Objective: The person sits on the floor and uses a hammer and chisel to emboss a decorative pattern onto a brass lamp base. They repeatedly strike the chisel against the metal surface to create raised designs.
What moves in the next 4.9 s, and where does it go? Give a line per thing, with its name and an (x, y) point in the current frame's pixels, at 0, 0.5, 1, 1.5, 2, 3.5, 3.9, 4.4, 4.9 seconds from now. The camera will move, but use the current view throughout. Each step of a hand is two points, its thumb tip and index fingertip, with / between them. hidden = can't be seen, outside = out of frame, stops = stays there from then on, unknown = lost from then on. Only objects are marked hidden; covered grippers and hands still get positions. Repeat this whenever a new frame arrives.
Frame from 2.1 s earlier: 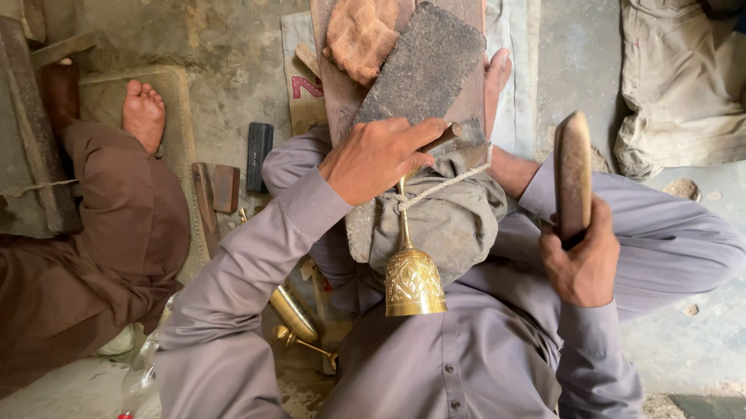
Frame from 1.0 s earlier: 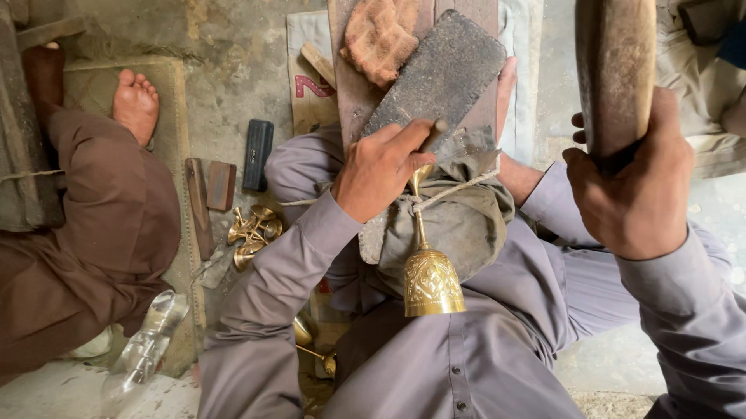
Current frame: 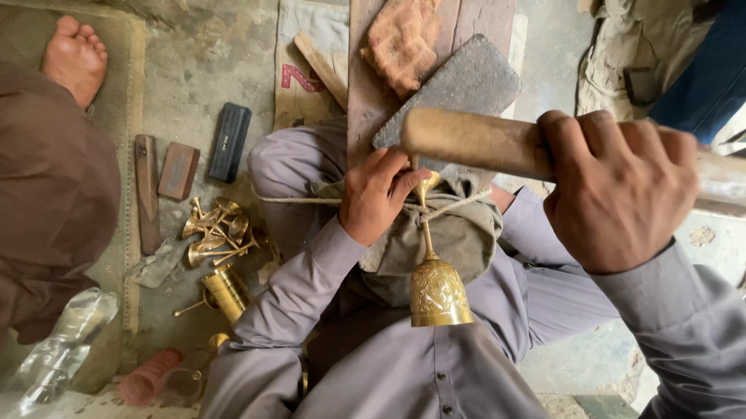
wooden mallet stick: (565, 155) (557, 158) (559, 183) (518, 308) hidden hidden (579, 278) (585, 152) (629, 90)
small metal chisel: (415, 164) (409, 174) (402, 185) (396, 195) (436, 216) (390, 154) (421, 153) (429, 150) (437, 148)
left hand: (430, 172)/(410, 158) (430, 177)/(412, 167) (419, 172)/(407, 159) (404, 210)/(396, 196) (426, 226)/(430, 204) (410, 166)/(395, 146) (434, 167)/(420, 141) (442, 169)/(424, 149) (443, 167)/(433, 142)
right hand: (571, 144)/(569, 130) (546, 136)/(553, 130) (550, 176)/(543, 148) (508, 304)/(538, 286) (469, 309)/(474, 265) (463, 280)/(481, 264) (569, 308)/(597, 289) (596, 165)/(594, 111) (614, 163)/(638, 104)

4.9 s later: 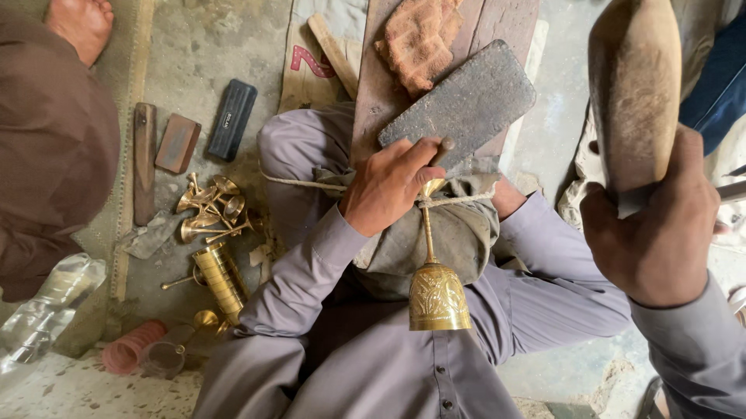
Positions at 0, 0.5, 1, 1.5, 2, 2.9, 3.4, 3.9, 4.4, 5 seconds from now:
wooden mallet stick: (635, 122) (566, 162) (567, 161) (534, 166) (576, 215) (614, 201) (595, 194) (590, 209) (606, 194) (527, 265)
small metal chisel: (439, 155) (421, 170) (428, 166) (434, 162) (441, 158) (458, 164) (459, 160) (456, 163) (439, 162) (381, 117)
engraved brass goblet-shaped lamp base: (435, 278) (435, 278) (435, 278) (435, 278) (435, 278) (435, 278) (435, 278) (435, 278) (435, 278) (460, 270)
dark grey rectangular stone slab: (458, 106) (458, 106) (458, 106) (458, 106) (458, 106) (458, 106) (458, 106) (458, 106) (458, 106) (449, 127)
left hand: (443, 175)/(436, 148) (435, 177)/(418, 164) (434, 186)/(424, 166) (422, 179)/(410, 170) (447, 177)/(440, 144) (466, 181)/(457, 151) (463, 178)/(454, 150) (461, 176)/(457, 149) (451, 177)/(435, 158) (389, 120)/(381, 103)
right hand: (612, 191)/(642, 137) (594, 173)/(587, 142) (600, 174)/(595, 135) (565, 163)/(562, 144) (581, 242)/(594, 181) (599, 215)/(639, 161) (585, 195)/(607, 166) (537, 211)/(593, 177) (611, 198)/(623, 168) (493, 307)/(490, 246)

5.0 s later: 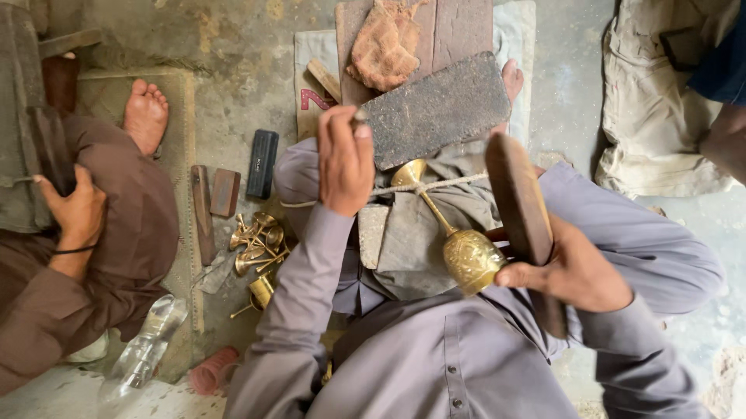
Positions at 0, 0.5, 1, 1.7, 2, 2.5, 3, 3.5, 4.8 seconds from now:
wooden mallet stick: (528, 227) (472, 280) (490, 281) (492, 280) (538, 248) (533, 144) (470, 110) (496, 125) (514, 141)
small metal chisel: (359, 119) (383, 34) (452, 27) (444, 92) (372, 114) (379, 161) (391, 156) hidden (396, 158)
engraved brass goblet-shaped lamp base: (462, 244) (423, 271) (427, 266) (431, 274) (425, 263) stops
dark grey rectangular stone slab: (434, 111) (411, 106) (437, 104) (382, 113) (372, 100) stops
orange rag: (385, 49) (389, 24) (384, 20) (374, 12) stops
left hand: (363, 120)/(359, 107) (377, 49)/(373, 40) (429, 28)/(440, 23) (441, 100)/(431, 95) (381, 126)/(373, 114) (401, 167)/(383, 152) (404, 165)/(392, 155) (404, 162)/(391, 154) (407, 167)/(393, 146)
right hand: (493, 275)/(492, 215) (456, 317)/(476, 282) (454, 307)/(477, 279) (463, 323)/(476, 281) (504, 279)/(523, 254) (551, 189)/(557, 131) (508, 136)/(489, 74) (526, 119)/(490, 94) (520, 132)/(521, 122)

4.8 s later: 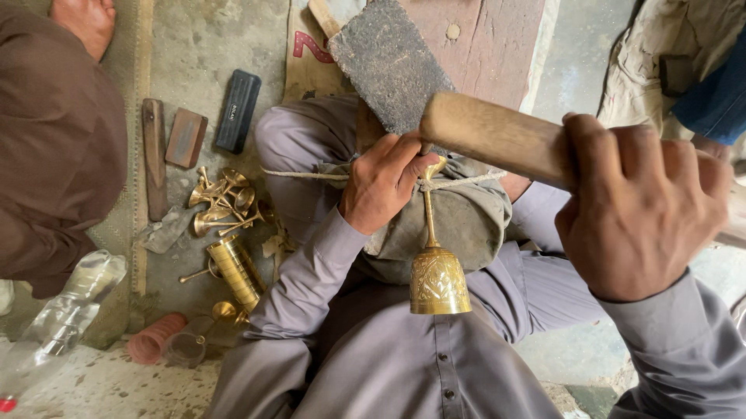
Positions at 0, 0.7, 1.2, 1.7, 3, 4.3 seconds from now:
wooden mallet stick: (577, 159) (587, 177) (507, 270) (498, 297) hidden hidden
small metal chisel: (424, 148) (432, 142) (341, 127) (356, 135) outside (365, 63)
engraved brass goblet-shaped lamp base: (436, 263) (436, 263) (436, 263) (421, 263) (427, 246) (420, 238)
dark grey rectangular stone slab: (394, 72) (394, 72) (394, 72) (394, 72) (344, 66) (425, 47)
left hand: (435, 159)/(424, 134) (431, 160)/(430, 133) (362, 140)/(350, 120) (374, 150)/(365, 135) outside (354, 85)/(350, 62)
right hand: (581, 150)/(590, 141) (596, 177)/(590, 144) (504, 267)/(522, 248) (431, 303)/(435, 261) (453, 285)/(457, 246) (420, 281)/(434, 246)

